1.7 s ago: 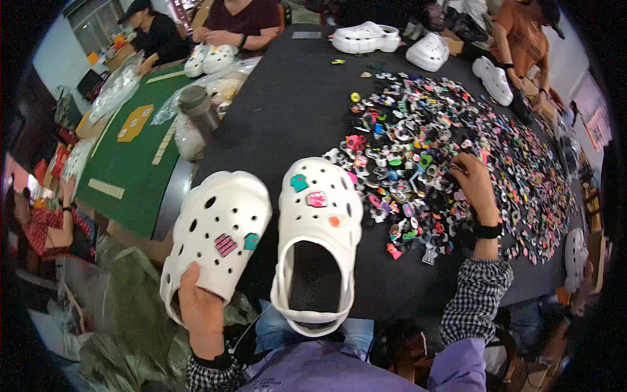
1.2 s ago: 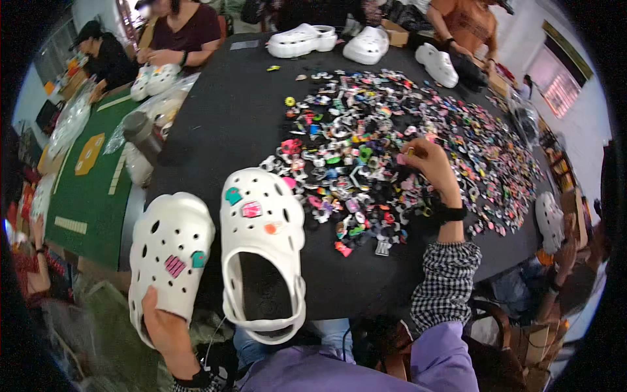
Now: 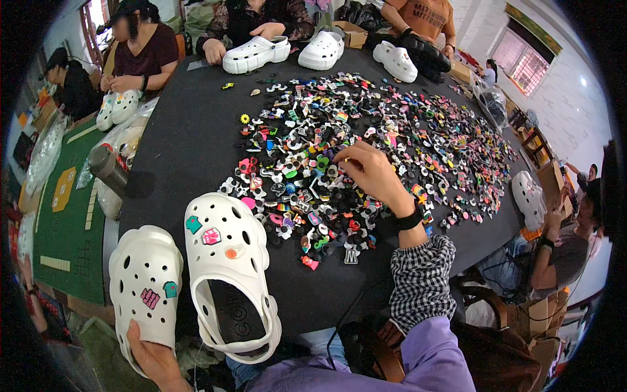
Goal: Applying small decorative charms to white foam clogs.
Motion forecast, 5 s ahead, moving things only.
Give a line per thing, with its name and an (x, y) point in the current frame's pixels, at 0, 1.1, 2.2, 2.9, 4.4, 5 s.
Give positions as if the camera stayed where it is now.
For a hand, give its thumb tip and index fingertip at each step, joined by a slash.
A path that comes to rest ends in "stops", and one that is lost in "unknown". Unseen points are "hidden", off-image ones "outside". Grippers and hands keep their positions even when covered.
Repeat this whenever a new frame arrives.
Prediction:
small cream charm: hidden hidden hidden (353, 156) (408, 124) (359, 162)
left hand: (127, 321)/(129, 305) (147, 329)/(134, 315) (136, 321)/(133, 298) (131, 321)/(131, 301) (129, 318)/(125, 297) (133, 325)/(133, 300)
right hand: (345, 165)/(339, 160) (382, 140)/(371, 130) (362, 151)/(359, 153) (362, 153)/(352, 149) (408, 122)/(405, 120) (354, 171)/(354, 149)

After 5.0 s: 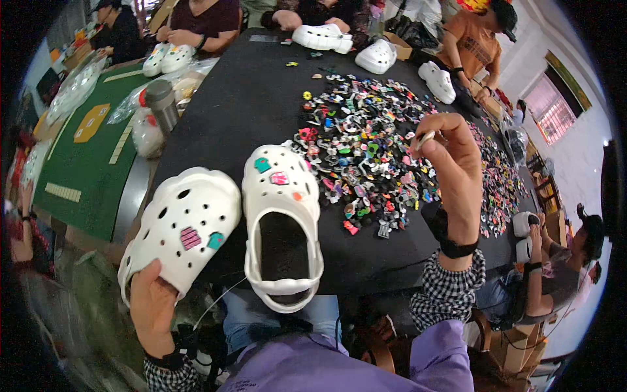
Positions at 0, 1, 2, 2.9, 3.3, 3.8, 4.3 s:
white foam clog with teal shirt and pink text charms: (184, 233) (167, 250) (181, 265) (195, 281) (192, 283) (179, 260) (177, 250)
small cream charm: (426, 138) (178, 259) (197, 280) hidden hidden (194, 279) (183, 263)
left hand: (153, 260)/(156, 237) (189, 277)/(185, 252) (212, 285)/(218, 271) (232, 297)/(229, 276) (220, 296)/(218, 273) (223, 285)/(214, 261) (220, 282)/(214, 263)
right hand: (422, 143)/(423, 129) (188, 262)/(179, 251) (212, 279)/(194, 272) (193, 273)/(161, 254) (209, 280)/(158, 262) (220, 270)/(156, 229) (209, 250)/(147, 212)

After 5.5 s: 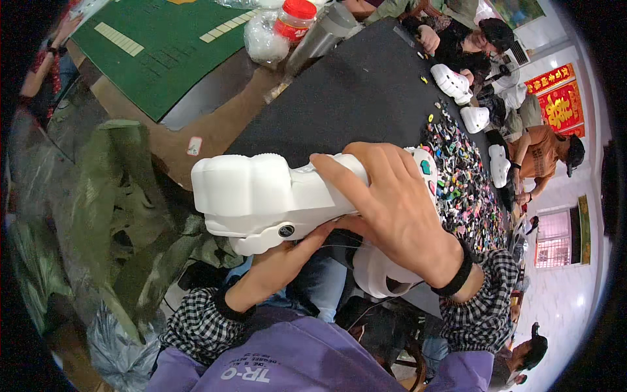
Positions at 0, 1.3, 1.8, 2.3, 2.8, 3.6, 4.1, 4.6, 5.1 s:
white foam clog with teal shirt and pink text charms: (299, 198) (295, 202) (294, 202) (296, 200) (298, 203) (289, 207) (286, 206) (285, 184) (290, 194)
left hand: (326, 233)/(331, 215) (305, 243)/(305, 232) (285, 259)/(299, 232) (328, 237)/(324, 217) (333, 242)/(326, 219) unknown
right hand: (351, 209)/(326, 161) (330, 216)/(310, 175) (329, 217)/(313, 175) (353, 216)/(321, 170) (355, 216)/(321, 169) (360, 221)/(322, 181) (349, 206)/(313, 172) (356, 202)/(319, 150) (369, 223)/(334, 173)

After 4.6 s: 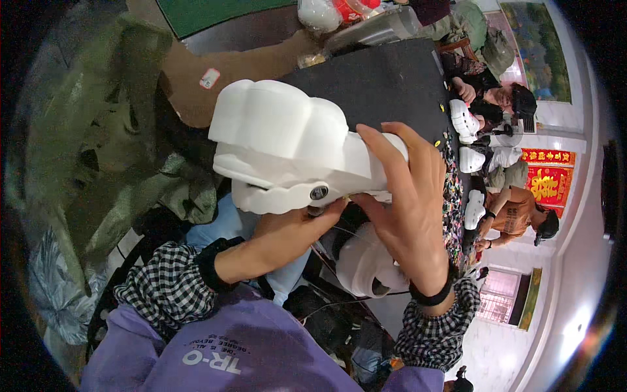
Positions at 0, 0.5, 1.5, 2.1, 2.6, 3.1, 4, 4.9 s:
white foam clog with teal shirt and pink text charms: (304, 152) (311, 165) (295, 175) (304, 168) (354, 156) (400, 160) (328, 126) (361, 144)
white foam clog with teal, pink and orange charms: (370, 260) (370, 260) (370, 260) (370, 260) (370, 260) (407, 228) (407, 222) (400, 200)
small cream charm: hidden hidden hidden (349, 201) (338, 176) (388, 135) (331, 83) (333, 99)
left hand: (339, 216)/(340, 193) (338, 221)/(334, 205) (311, 226)/(324, 212) (329, 208)/(325, 189) (336, 190)/(328, 156) (359, 153)/(371, 134) (228, 107)/(247, 92) (241, 184)/(232, 135)
right hand: (370, 195)/(368, 131) (374, 219)/(377, 159) (363, 204)/(351, 152) (360, 198)/(358, 144) (391, 269)/(415, 240) (346, 285)/(388, 253) (331, 270)/(362, 250) (292, 243)/(316, 198)

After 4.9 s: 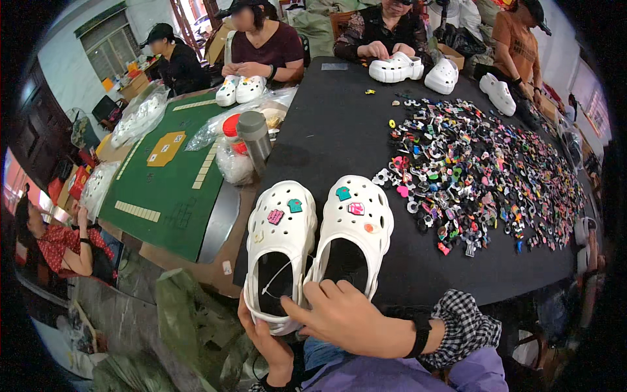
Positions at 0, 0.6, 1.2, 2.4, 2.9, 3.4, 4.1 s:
white foam clog with teal shirt and pink text charms: (279, 250) (278, 254) (255, 294) (178, 149) (184, 150) stops
white foam clog with teal, pink and orange charms: (351, 243) (346, 244) (323, 264) (200, 132) (206, 135) stops
small cream charm: (258, 236) (257, 246) (227, 264) hidden hidden hidden hidden
left hand: (257, 316)/(246, 293) (262, 326)/(250, 298) (251, 367)/(230, 326) (341, 303)/(335, 271) (340, 295)/(336, 272) (334, 288)/(323, 257) (218, 300)/(218, 293)
right hand: (305, 329)/(281, 301) (326, 331)/(306, 320) (308, 317)/(291, 306) (188, 185)/(183, 175) (267, 304)/(242, 290) (526, 315)/(512, 285) (398, 299)/(384, 292)

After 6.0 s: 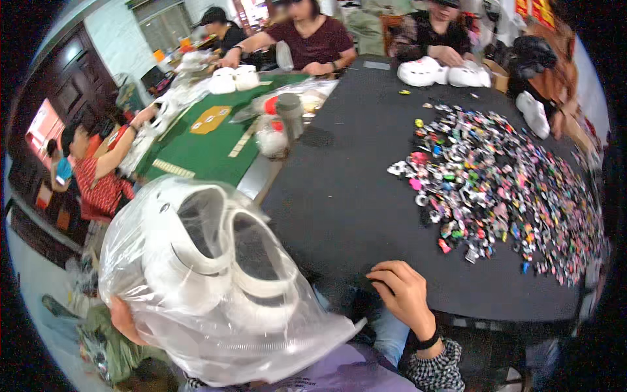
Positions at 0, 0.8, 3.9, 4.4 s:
pair of white clogs in a clear plastic bag: (216, 274) (371, 210) stops
left hand: (127, 308)/(106, 303) (269, 232)/(269, 224) (139, 252)/(92, 200) unknown
right hand: (378, 283)/(377, 274) (409, 242)/(445, 203) unknown

